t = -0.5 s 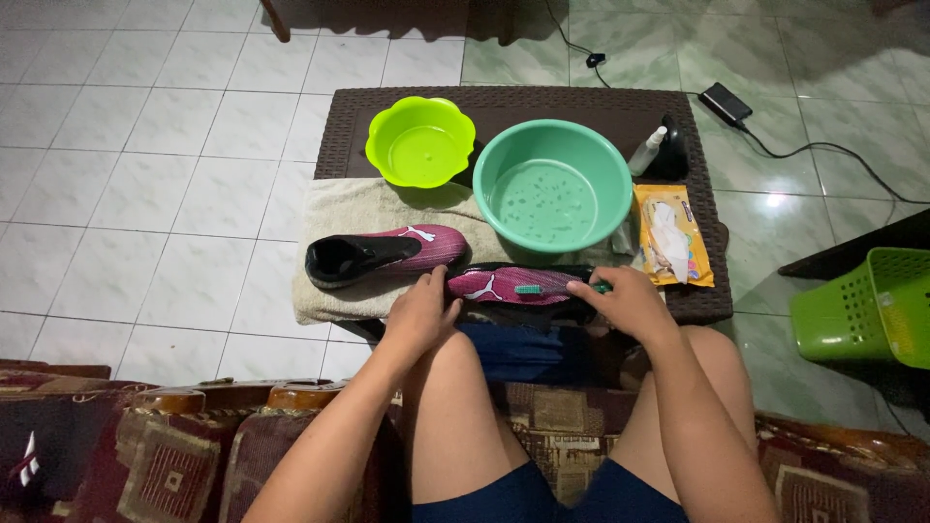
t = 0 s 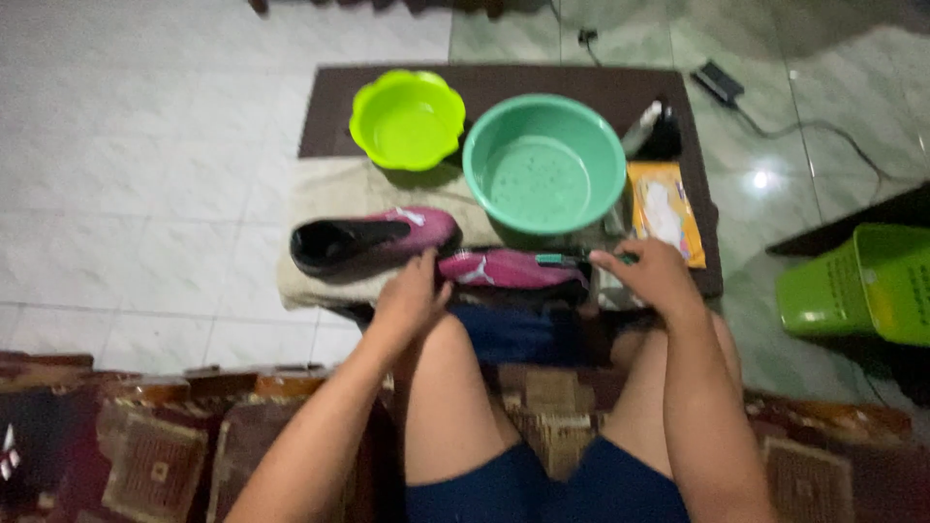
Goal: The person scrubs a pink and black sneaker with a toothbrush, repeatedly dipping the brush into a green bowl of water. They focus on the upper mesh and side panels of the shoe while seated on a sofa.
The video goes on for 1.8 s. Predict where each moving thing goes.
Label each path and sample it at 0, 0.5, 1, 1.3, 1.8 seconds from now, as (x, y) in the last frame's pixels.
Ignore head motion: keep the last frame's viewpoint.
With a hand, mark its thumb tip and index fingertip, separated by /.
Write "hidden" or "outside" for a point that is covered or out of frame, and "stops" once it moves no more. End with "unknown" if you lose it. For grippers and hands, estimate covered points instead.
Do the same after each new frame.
green toothbrush: (583, 259) (582, 254) (543, 280) (570, 255) (532, 264)
right hand: (592, 254)/(612, 262) (592, 250)/(613, 268) (555, 280)/(581, 282) (583, 254)/(611, 275) (545, 263)/(571, 278)

